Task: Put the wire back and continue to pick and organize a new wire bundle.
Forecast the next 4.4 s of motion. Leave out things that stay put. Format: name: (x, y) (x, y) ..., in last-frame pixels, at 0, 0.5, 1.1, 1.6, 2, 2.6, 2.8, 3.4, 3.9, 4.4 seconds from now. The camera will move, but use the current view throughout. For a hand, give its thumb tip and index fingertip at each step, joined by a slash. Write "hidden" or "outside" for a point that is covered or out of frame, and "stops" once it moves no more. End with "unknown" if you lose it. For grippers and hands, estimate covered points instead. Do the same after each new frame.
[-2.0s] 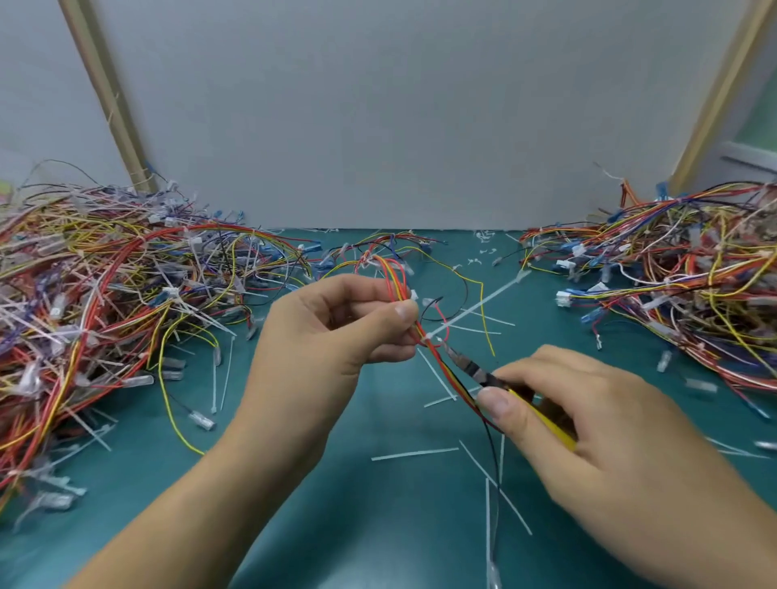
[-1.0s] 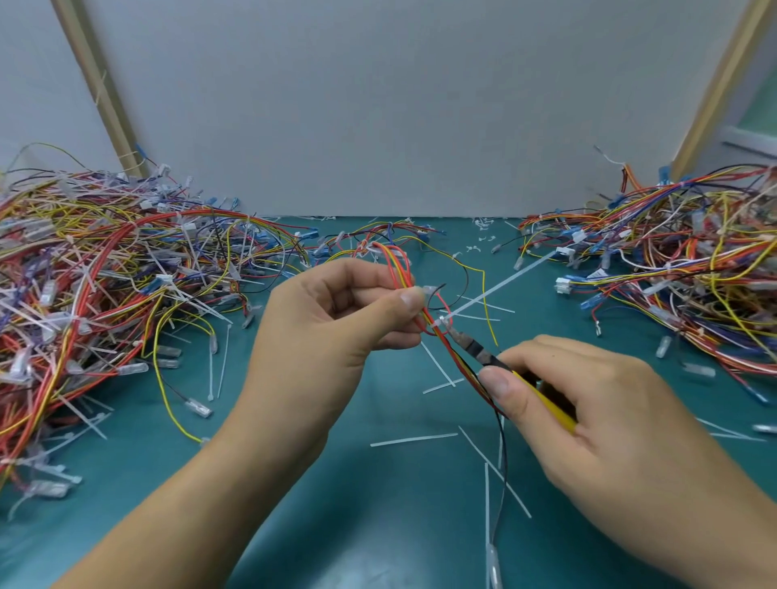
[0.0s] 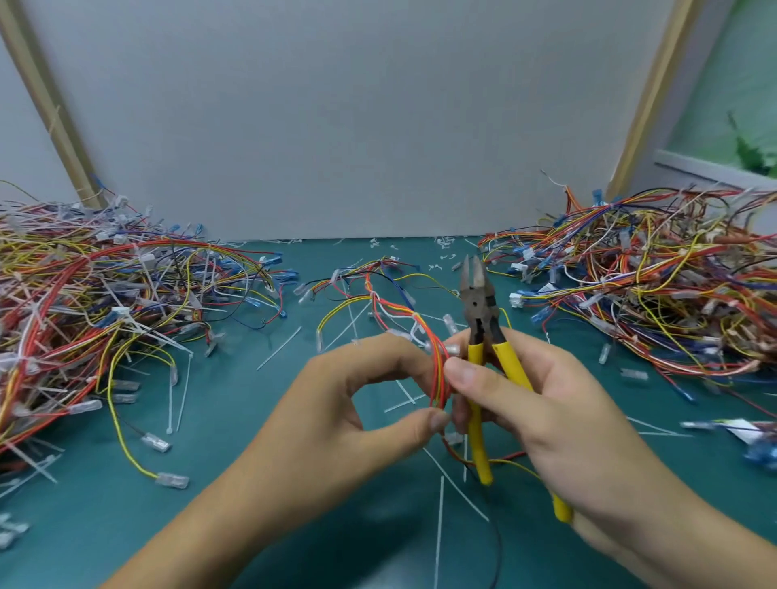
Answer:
yellow-handled cutting pliers: (490, 352) (477, 367) (479, 363) (451, 400) (452, 399) (450, 396) (449, 398) (455, 396) (505, 331) (484, 357)
multicolored wire bundle: (438, 370) (380, 388) (377, 385) (374, 357) (379, 356) (379, 353) (382, 355) (387, 357) (433, 352) (438, 360)
left hand: (450, 412)/(443, 401) (357, 326)/(357, 375) (379, 360)/(385, 372) (367, 318)/(391, 316) (367, 319)/(389, 314) (369, 316)/(388, 319) (374, 321)/(393, 320) (376, 320)/(397, 322) (420, 369)/(429, 356) (418, 325)/(426, 368)
right hand: (450, 370)/(435, 361) (427, 390)/(428, 380) (435, 369)/(424, 372) (416, 402)/(449, 417) (419, 407)/(448, 404) (414, 403)/(442, 405) (414, 406)/(438, 405) (431, 397)/(475, 438) (483, 337)/(451, 335) (418, 387)/(432, 364)

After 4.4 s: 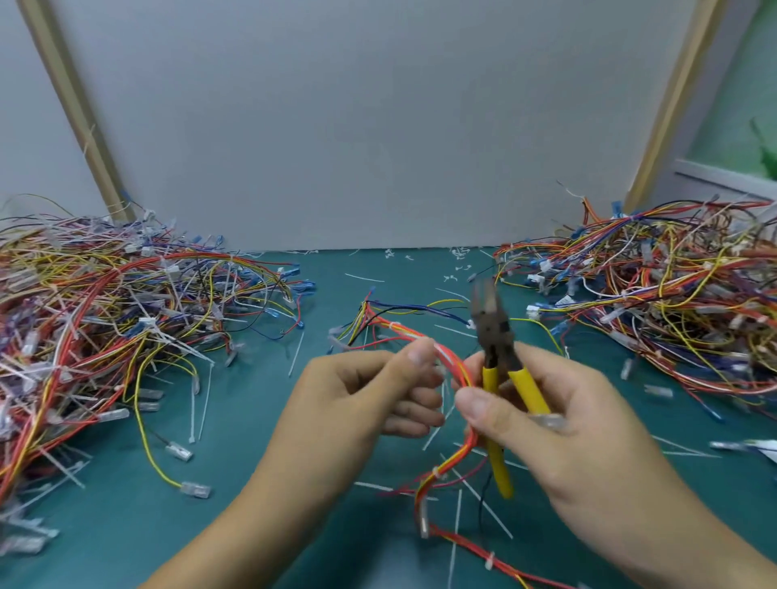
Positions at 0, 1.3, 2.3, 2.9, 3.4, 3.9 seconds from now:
yellow-handled cutting pliers: (506, 374) (471, 392) (491, 406) (490, 408) (525, 370) (533, 369)
multicolored wire bundle: (459, 376) (415, 351) (422, 362) (424, 367) (426, 372) (471, 388)
left hand: (439, 341)/(446, 383) (411, 339)/(420, 351) (417, 346)/(416, 365) (425, 342)/(416, 367) (424, 348)/(419, 366) (480, 410)/(471, 414)
right hand: (440, 404)/(454, 381) (467, 385)/(461, 418) (463, 400)/(466, 427) (456, 410)/(478, 446) (483, 372)/(482, 396) (484, 373)/(465, 361)

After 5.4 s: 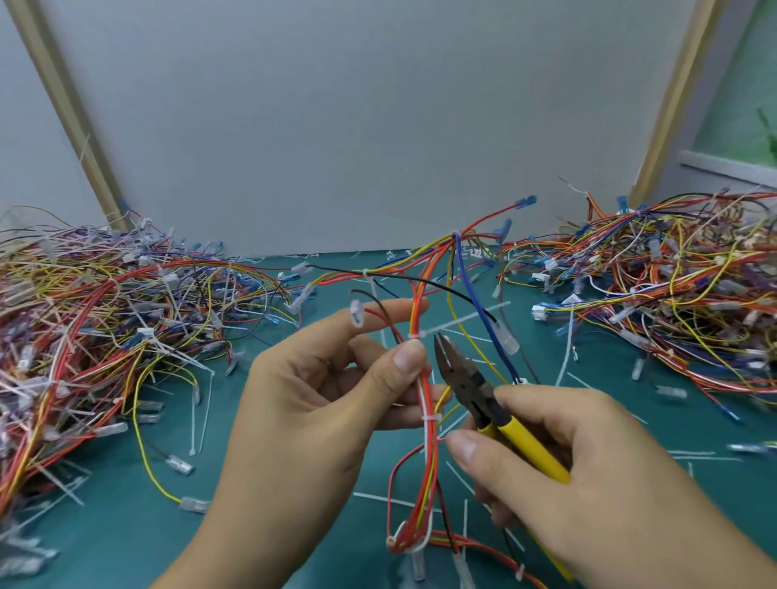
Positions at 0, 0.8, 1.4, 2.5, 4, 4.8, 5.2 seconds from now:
yellow-handled cutting pliers: (498, 423) (499, 425) (501, 424) (589, 340) (586, 352) (580, 339) (669, 381)
multicolored wire bundle: (425, 389) (430, 395) (434, 400) (436, 358) (487, 369) (461, 403) (461, 418)
left hand: (434, 363)/(436, 314) (426, 367)/(428, 316) (436, 373)/(434, 323) (416, 382)/(424, 367) (480, 399)/(483, 365) (432, 393)/(422, 408) (423, 394)/(407, 423)
right hand: (452, 451)/(461, 433) (461, 455)/(464, 431) (454, 443)/(482, 435) (523, 343)/(506, 323) (512, 378)/(510, 331) (499, 334)/(515, 315) unknown

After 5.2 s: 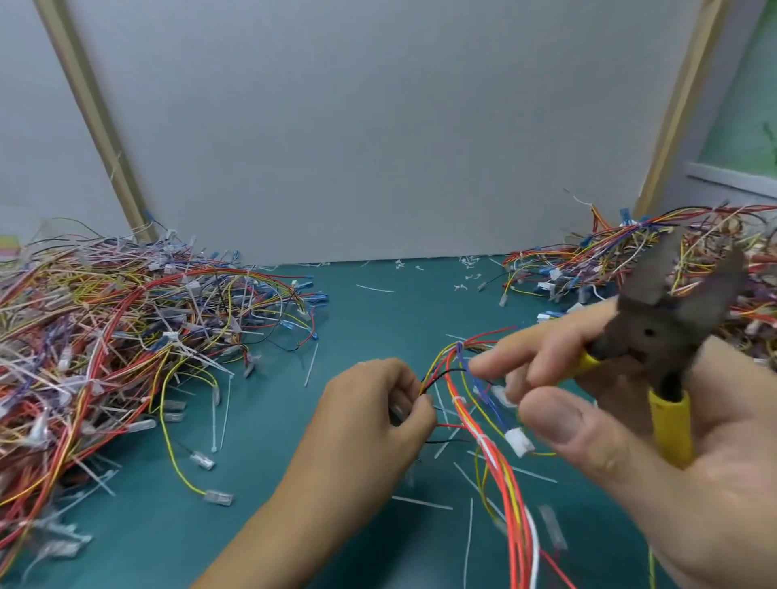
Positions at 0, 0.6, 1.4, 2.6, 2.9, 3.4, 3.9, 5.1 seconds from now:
yellow-handled cutting pliers: (643, 376) (524, 382) (520, 382) (507, 438) (501, 442) (506, 439) (510, 440) (561, 385)
multicolored wire bundle: (467, 419) (450, 403) (471, 406) (438, 384) (435, 380) (445, 384) (455, 384) (464, 405)
left hand: (432, 396)/(417, 422) (457, 403)/(451, 423) (466, 418)/(460, 420) (425, 389)/(430, 394) (427, 379)/(436, 380) (470, 398)/(447, 384) (467, 409)/(459, 391) (438, 416)/(433, 408)
right hand: (767, 468)/outside (471, 411)/(480, 392) (480, 411)/(505, 409) (461, 445)/(469, 448) (469, 455)/(487, 470) (463, 444)/(500, 456) (472, 449)/(500, 454) (487, 375)/(507, 391)

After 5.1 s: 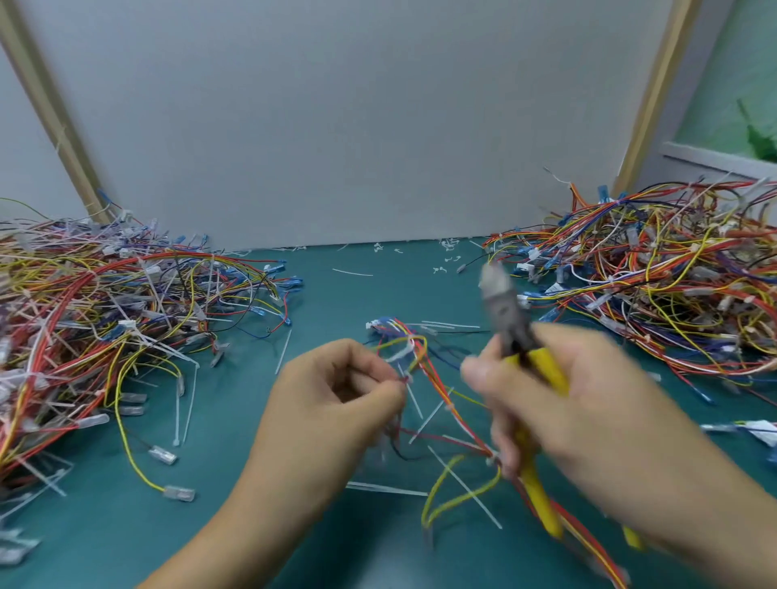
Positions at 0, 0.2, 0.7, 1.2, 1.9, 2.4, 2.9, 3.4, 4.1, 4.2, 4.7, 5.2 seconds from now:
yellow-handled cutting pliers: (534, 364) (537, 342) (505, 378) (505, 365) (519, 358) (514, 364) (571, 324) (464, 412) (480, 422) stops
multicolored wire bundle: (437, 389) (461, 434) (457, 439) (420, 435) (427, 409) (435, 423) (411, 408) (407, 390) (416, 396) (418, 396) (424, 398) (429, 400)
left hand: (410, 400)/(405, 393) (429, 470)/(428, 463) (443, 389)/(421, 418) (409, 376)/(408, 408) (425, 371)/(444, 378) (441, 395)/(430, 404) (412, 371)/(410, 359) (400, 349)/(399, 341) (425, 354)/(408, 339) (410, 355)/(408, 339) (422, 366)/(420, 349) (428, 368)/(424, 360)
right hand: (457, 356)/(480, 373) (472, 343)/(488, 352) (456, 398)/(451, 393) (446, 409)/(436, 393) (466, 361)/(468, 373) (468, 363)/(473, 386) (522, 306)/(505, 301) (461, 390)/(446, 422) (445, 431)/(466, 427) (444, 429)/(470, 429) (446, 427)/(461, 424) (443, 429)/(455, 431)

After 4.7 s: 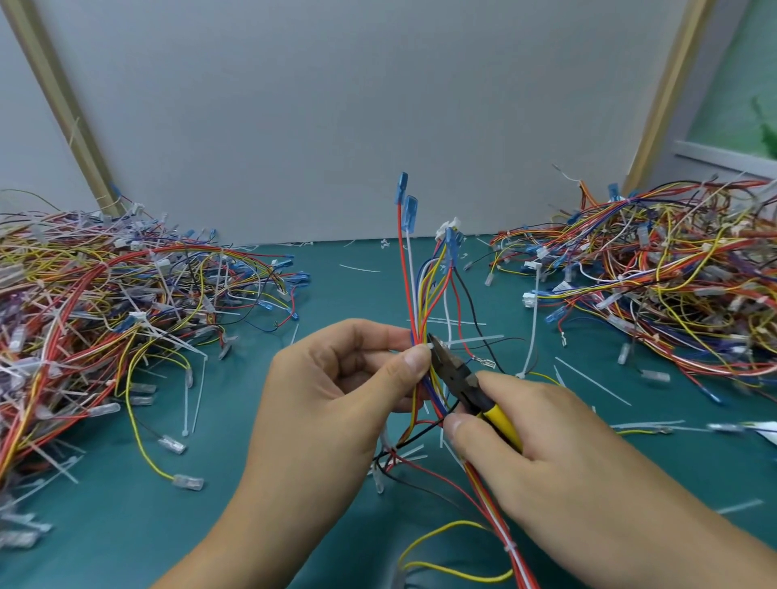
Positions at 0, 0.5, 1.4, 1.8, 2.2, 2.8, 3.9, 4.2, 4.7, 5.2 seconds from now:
yellow-handled cutting pliers: (488, 413) (491, 415) (557, 340) (554, 345) (548, 342) (625, 306) (519, 370) (471, 457) (530, 545) (530, 545)
multicolored wire bundle: (431, 391) (436, 393) (400, 396) (472, 386) (453, 428) (545, 391) (342, 269) (301, 54) hidden hidden
left hand: (430, 359)/(427, 342) (435, 361)/(431, 354) (428, 347)/(402, 328) (436, 374)/(422, 403) (410, 332)/(403, 303) (568, 524)/(523, 462) (292, 234)/(311, 231) outside unknown
right hand: (452, 420)/(467, 418) (450, 422)/(461, 425) (491, 333)/(497, 335) (477, 339)/(476, 340) (492, 354)/(470, 336) (574, 266)/(569, 261) (485, 365)/(510, 403) (441, 461)/(464, 445) (481, 304)/(434, 241) (578, 134)/(486, 127)

